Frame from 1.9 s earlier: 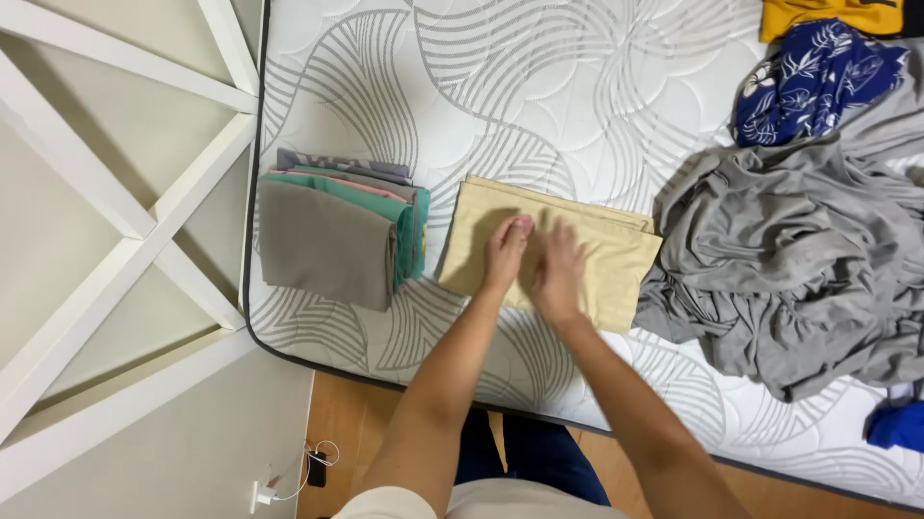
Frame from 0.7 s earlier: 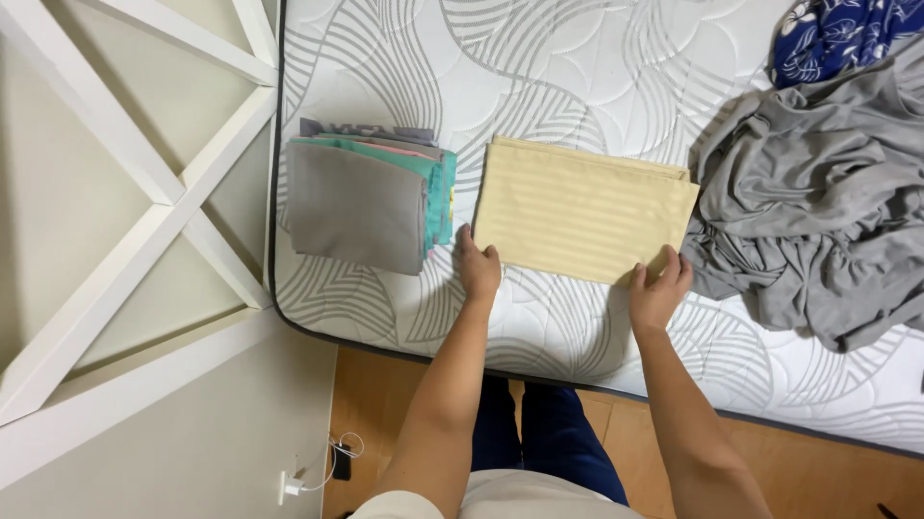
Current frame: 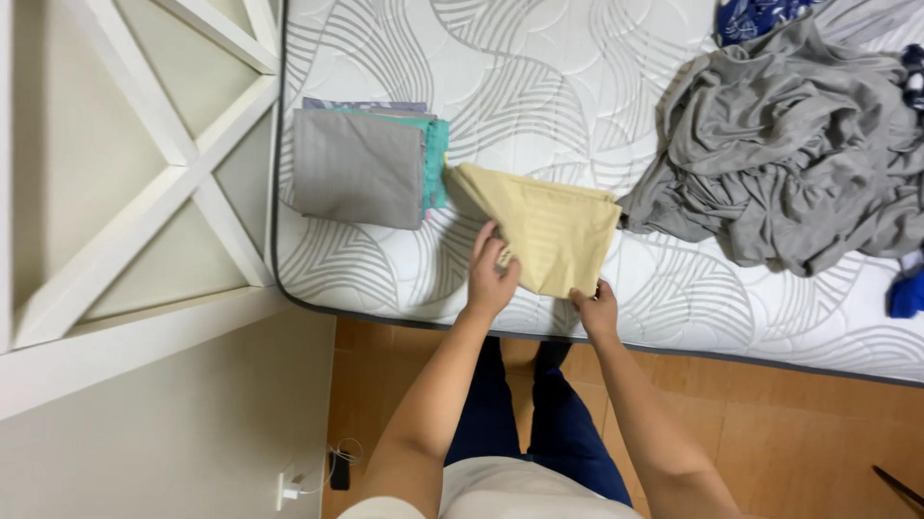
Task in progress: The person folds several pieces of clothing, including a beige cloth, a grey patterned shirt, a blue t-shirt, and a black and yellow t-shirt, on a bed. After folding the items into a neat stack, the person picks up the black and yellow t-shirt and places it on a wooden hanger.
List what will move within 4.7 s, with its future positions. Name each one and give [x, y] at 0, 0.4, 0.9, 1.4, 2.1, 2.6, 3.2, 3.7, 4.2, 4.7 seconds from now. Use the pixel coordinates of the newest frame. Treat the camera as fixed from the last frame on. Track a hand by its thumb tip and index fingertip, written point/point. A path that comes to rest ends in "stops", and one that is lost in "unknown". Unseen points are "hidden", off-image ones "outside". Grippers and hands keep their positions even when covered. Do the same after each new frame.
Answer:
beige striped cloth: [549, 231] [589, 222] [594, 228] [614, 236] [595, 237] [465, 271] [344, 178] [367, 175] [315, 166] [315, 166]
left hand: [511, 253]/[506, 238] [612, 287]/[612, 275] [560, 265]/[546, 260] [584, 264]/[579, 259] [563, 226]/[542, 207] [415, 283]/[414, 271] [339, 176]/[316, 148] [374, 178]/[350, 147] [408, 221]/[416, 209] [666, 341]/[683, 314]
right hand: [572, 289]/[584, 278] [635, 242]/[632, 239] [575, 281]/[578, 280] [636, 275]/[649, 252] [610, 268]/[610, 253] [508, 285]/[501, 269] [385, 181]/[383, 151] [387, 184]/[402, 145] [466, 211]/[484, 185] [694, 327]/[709, 299]

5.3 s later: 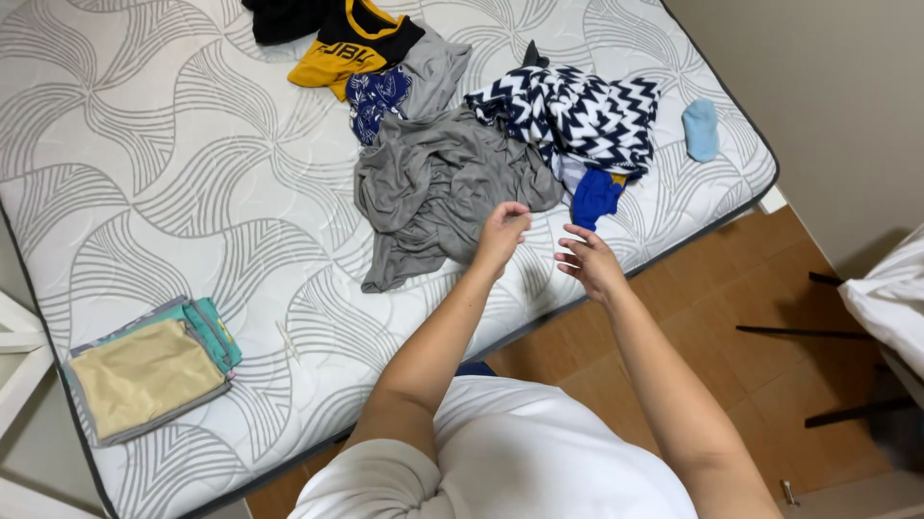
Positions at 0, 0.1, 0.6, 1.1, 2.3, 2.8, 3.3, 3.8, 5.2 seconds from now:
grey-lilac cloth with white pattern: [569, 172] [569, 172] [569, 172] [569, 172] [569, 172] [567, 182] [577, 125] [531, 100] [469, 179]
royal blue t-shirt with yellow trim: [596, 198] [596, 198] [596, 198] [638, 168] [632, 151] [629, 171] [642, 131] [632, 71] [554, 146]
navy and white zigzag cloth: [577, 115] [577, 115] [577, 115] [577, 115] [577, 115] [577, 115] [629, 64] [601, 46] [601, 46]
left hand: [527, 217]/[526, 212] [549, 199]/[546, 195] [615, 137]/[615, 136] [634, 133]/[625, 123] [630, 136]/[628, 136] [606, 151]/[583, 153] [614, 66]/[617, 67] outside [386, 212]/[382, 202]
right hand: [568, 242]/[566, 227] [585, 226]/[582, 213] [644, 193]/[645, 184] [643, 142]/[636, 138] [646, 143]/[655, 117] [651, 157]/[674, 104] [682, 109]/[677, 112] [651, 69]/[659, 24] [445, 222]/[442, 216]

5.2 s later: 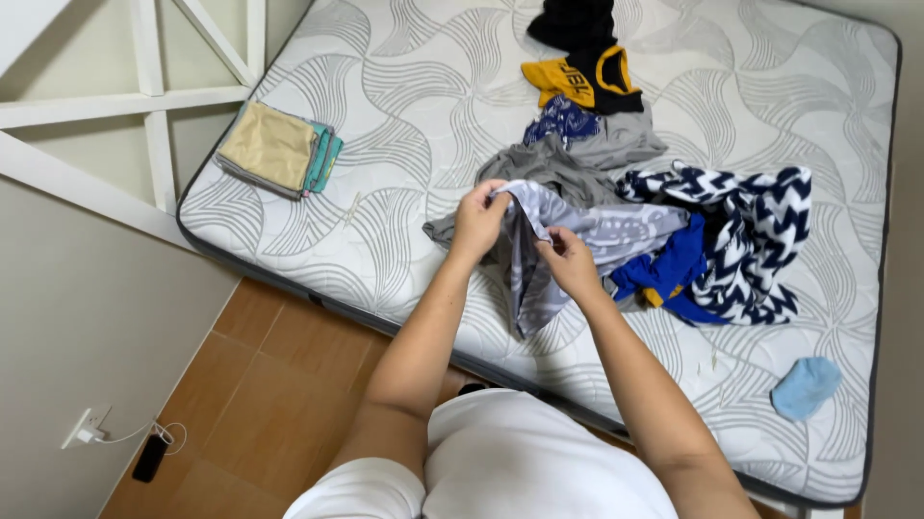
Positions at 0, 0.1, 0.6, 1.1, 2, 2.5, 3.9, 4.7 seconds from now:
grey-lilac cloth with white pattern: [577, 245] [573, 240] [556, 233] [450, 198] [392, 182] [431, 197] [431, 166] [408, 155]
left hand: [507, 191]/[511, 184] [512, 190]/[515, 179] [480, 189]/[484, 167] [372, 125]/[388, 117] [297, 86]/[301, 72] [417, 139]/[423, 129] [359, 87]/[358, 84] [357, 46]/[367, 40]
right hand: [538, 239]/[539, 234] [540, 227]/[539, 228] [506, 163]/[496, 165] [430, 131]/[437, 120] [395, 186]/[425, 157] [419, 149]/[422, 139] [502, 134]/[513, 124] [457, 158]/[472, 148]

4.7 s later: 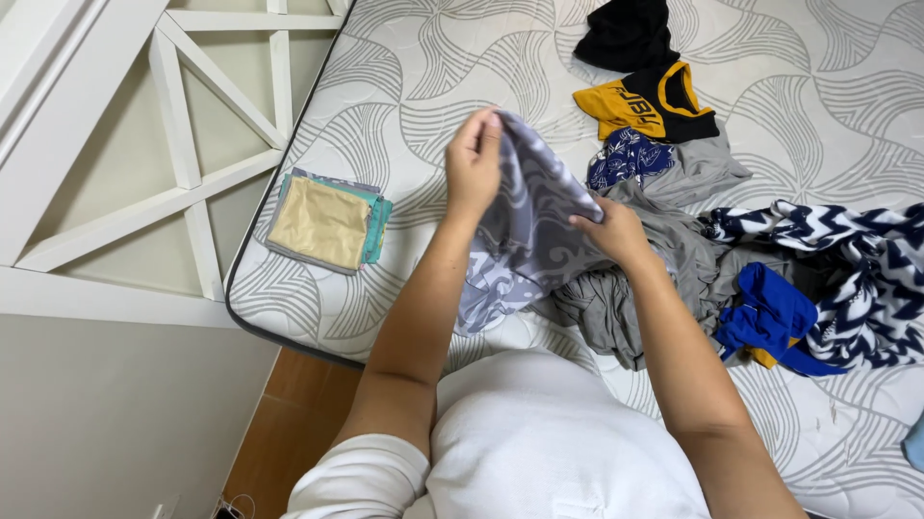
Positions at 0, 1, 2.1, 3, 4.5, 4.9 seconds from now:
grey-lilac cloth with white pattern: [527, 223] [543, 205] [517, 185] [526, 206] [503, 224] [511, 231]
left hand: [498, 121]/[504, 113] [512, 151]/[522, 132] [466, 70]/[463, 61] [516, 128]/[515, 118] [507, 171]/[522, 153] [536, 190]/[529, 186]
right hand: [571, 221]/[585, 208] [613, 166]/[617, 163] [589, 198]/[583, 199] [559, 206]/[578, 189] [525, 178]/[532, 170] [522, 210]/[550, 181]

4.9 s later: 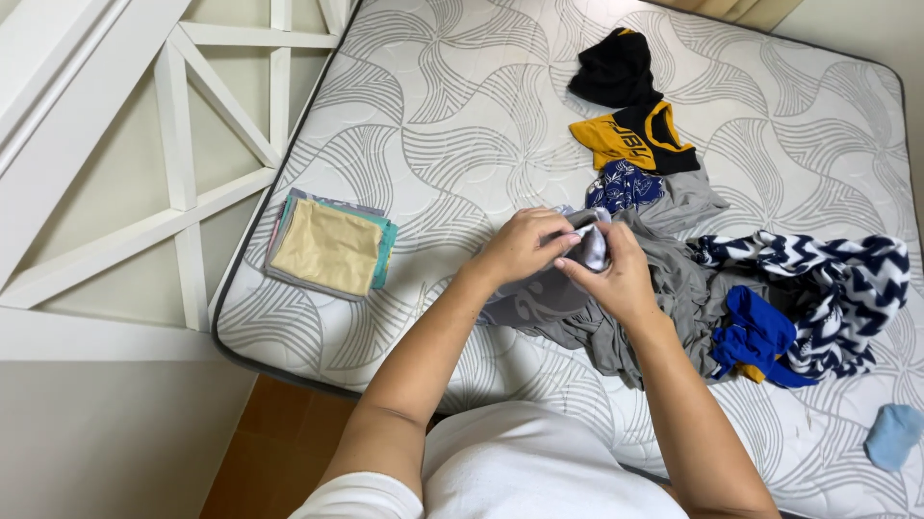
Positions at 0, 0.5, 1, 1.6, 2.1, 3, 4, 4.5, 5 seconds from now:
grey-lilac cloth with white pattern: [549, 281] [621, 258] [591, 164] [500, 306] [523, 302] [539, 270] [530, 260] [530, 260] [541, 273]
left hand: [574, 241]/[566, 237] [545, 268]/[538, 243] [479, 134]/[475, 105] [417, 360]/[418, 349] [438, 342]/[442, 338] [471, 229]/[468, 227] [499, 254]/[485, 234] [491, 288]/[486, 268] [478, 285]/[475, 285]
right hand: [562, 262]/[589, 234] [723, 221]/[741, 228] [735, 152]/[735, 141] [568, 394]/[562, 387] [605, 344]/[607, 337] [597, 237]/[601, 236] [567, 246]/[573, 233] [535, 291]/[537, 276] [593, 302]/[611, 293]

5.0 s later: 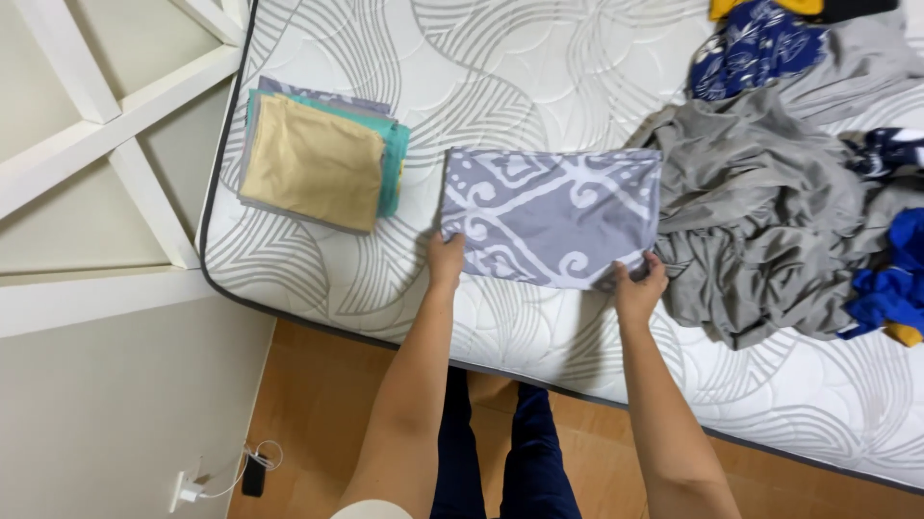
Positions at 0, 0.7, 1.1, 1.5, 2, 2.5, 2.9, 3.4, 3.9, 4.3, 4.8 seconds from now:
grey-lilac cloth with white pattern: [552, 216] [608, 207] [570, 200] [501, 238] [495, 246] [495, 246] [499, 244] [494, 244] [398, 271] [347, 284] [335, 265]
left hand: [462, 234]/[459, 229] [591, 257]/[585, 232] [537, 244]/[533, 239] [466, 292]/[435, 269] [474, 246]/[464, 212] [495, 233]/[488, 201] [502, 215]/[510, 183] [461, 223]/[456, 204] [375, 313]/[325, 283] [330, 343]/[270, 314] [265, 290]/[240, 259]
right hand: [618, 262]/[647, 252] [632, 251]/[644, 243] [588, 234]/[584, 229] [536, 288]/[553, 260] [485, 260]/[490, 229] [502, 256]/[509, 229] [492, 312]/[489, 308] [508, 288]/[517, 272] [404, 315]/[408, 304] [354, 321]/[356, 317] [363, 287]/[361, 273]

